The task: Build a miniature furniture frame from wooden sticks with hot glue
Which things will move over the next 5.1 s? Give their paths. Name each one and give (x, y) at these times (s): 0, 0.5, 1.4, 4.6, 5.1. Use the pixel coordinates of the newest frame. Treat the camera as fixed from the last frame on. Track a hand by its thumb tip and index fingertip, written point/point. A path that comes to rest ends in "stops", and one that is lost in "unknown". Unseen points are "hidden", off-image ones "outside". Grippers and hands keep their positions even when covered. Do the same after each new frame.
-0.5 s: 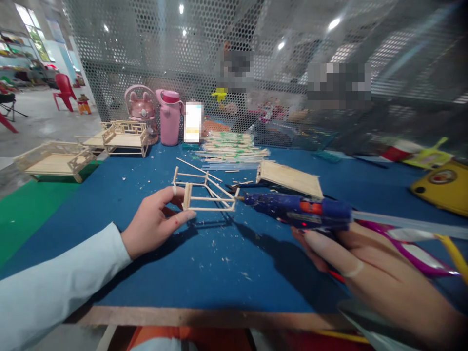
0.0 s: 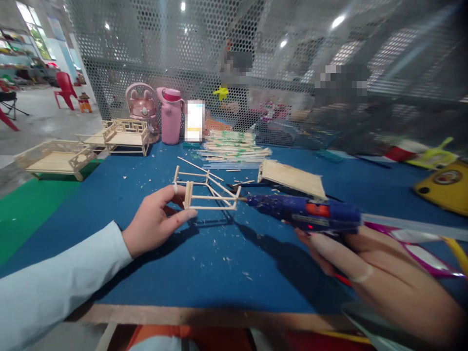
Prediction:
wooden stick frame: (207, 191) (207, 188) (195, 195) (204, 188) (203, 187)
blue hot glue gun: (306, 213) (311, 217) (320, 226) (274, 194) (288, 191)
left hand: (195, 210)/(192, 202) (191, 201)/(188, 193) (223, 158)/(216, 175) (182, 182)/(190, 183) (180, 180)/(188, 180)

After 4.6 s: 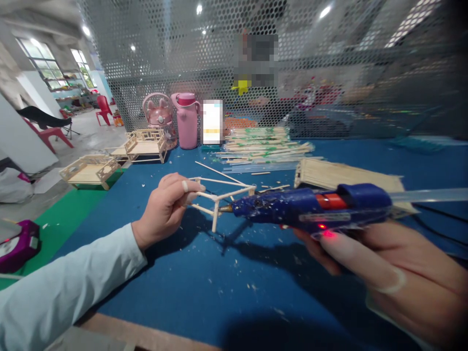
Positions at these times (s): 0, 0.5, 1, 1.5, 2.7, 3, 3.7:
wooden stick frame: (219, 200) (219, 198) (217, 190) (216, 193) (213, 187) (202, 192) (200, 205)
blue hot glue gun: (316, 209) (342, 205) (372, 202) (348, 198) (376, 196) (335, 188) (268, 175)
left hand: (194, 194)/(204, 194) (192, 191)/(201, 191) (184, 186)/(194, 185) (185, 192)/(197, 190) (181, 186)/(191, 183) (179, 168)/(183, 172) (195, 172)/(191, 187)

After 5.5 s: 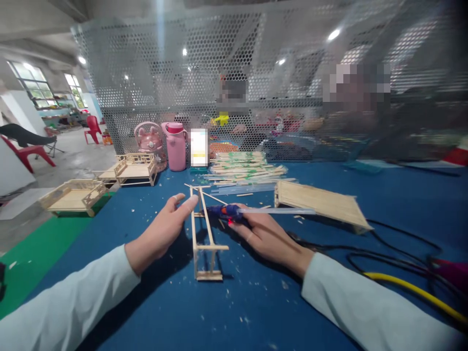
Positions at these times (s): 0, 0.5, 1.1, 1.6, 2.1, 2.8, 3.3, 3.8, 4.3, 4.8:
wooden stick frame: hidden hidden (204, 237) (193, 235) (189, 235) (226, 237) (221, 236) (220, 240) (203, 216) (202, 229)
blue hot glue gun: (225, 213) (227, 213) (251, 203) (308, 190) (321, 206) stops
single wooden stick: hidden hidden hidden hidden hidden (241, 197) (218, 201) (236, 198) (269, 240) (273, 196)
right hand: (229, 222)/(221, 218) (233, 222)/(226, 220) (257, 209)/(250, 198) (319, 192)/(308, 181) (197, 204)/(193, 206) (241, 210)/(247, 223) (228, 207)/(234, 219) (241, 209)/(243, 217) (262, 238)/(256, 238) (267, 197)/(258, 196)

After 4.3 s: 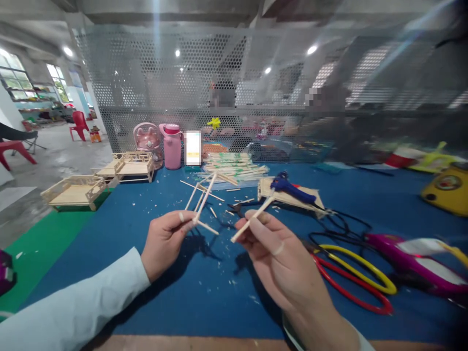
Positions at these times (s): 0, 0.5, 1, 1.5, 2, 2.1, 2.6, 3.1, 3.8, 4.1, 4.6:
wooden stick frame: (201, 205) (200, 216) (203, 223) (206, 224) stops
single wooden stick: (253, 217) (256, 185) (243, 245) (223, 251) (221, 247) (220, 247) hidden hidden hidden hidden hidden
left hand: (194, 220)/(200, 220) (206, 244)/(210, 247) (203, 254)/(211, 255) (202, 254)/(206, 255) (187, 240)/(194, 240) (183, 229)/(190, 223) (218, 244)/(221, 234) (216, 244)/(220, 236) unknown
right hand: (248, 215)/(243, 218) (252, 185)/(246, 186) (237, 247)/(241, 251) (221, 251)/(221, 255) (219, 252)/(216, 255) (219, 252)/(215, 254) (221, 251)/(212, 254) (219, 252)/(209, 253) (221, 251)/(214, 255) stops

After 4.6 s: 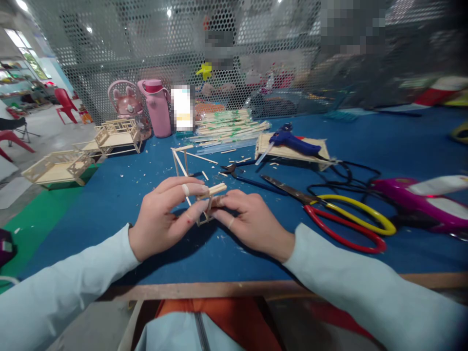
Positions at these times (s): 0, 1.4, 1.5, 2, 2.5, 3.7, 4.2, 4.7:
wooden stick frame: (196, 182) (192, 184) (190, 181) (197, 188) (213, 178) (203, 190) stops
left hand: (203, 202)/(207, 193) (205, 224)/(202, 167) (201, 220)/(199, 167) (163, 169)/(179, 169) (181, 191)/(182, 165) (171, 203)/(190, 194) (187, 220)/(186, 197) (188, 231)/(183, 213)
right hand: (212, 210)/(205, 213) (215, 147)/(202, 154) (207, 147)/(190, 152) (196, 165)/(187, 170) (228, 167)/(223, 171) (236, 183)/(212, 173) (233, 215)/(224, 176) (243, 209)/(240, 201)

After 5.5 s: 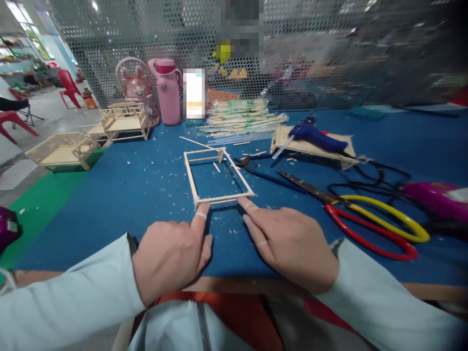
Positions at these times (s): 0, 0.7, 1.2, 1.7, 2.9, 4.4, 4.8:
wooden stick frame: (216, 178) (216, 180) (213, 175) (215, 173) (221, 159) stops
left hand: (206, 235)/(204, 203) (204, 237)/(200, 229) (199, 211)/(190, 208) (199, 191)/(196, 191) (209, 181)/(213, 166) (214, 183)/(215, 174) (215, 180)/(214, 172)
right hand: (248, 217)/(235, 197) (263, 217)/(250, 209) (217, 221)/(208, 209) (252, 192)/(244, 187) (220, 179)/(208, 169) (224, 179)/(208, 175) (223, 180)/(209, 174)

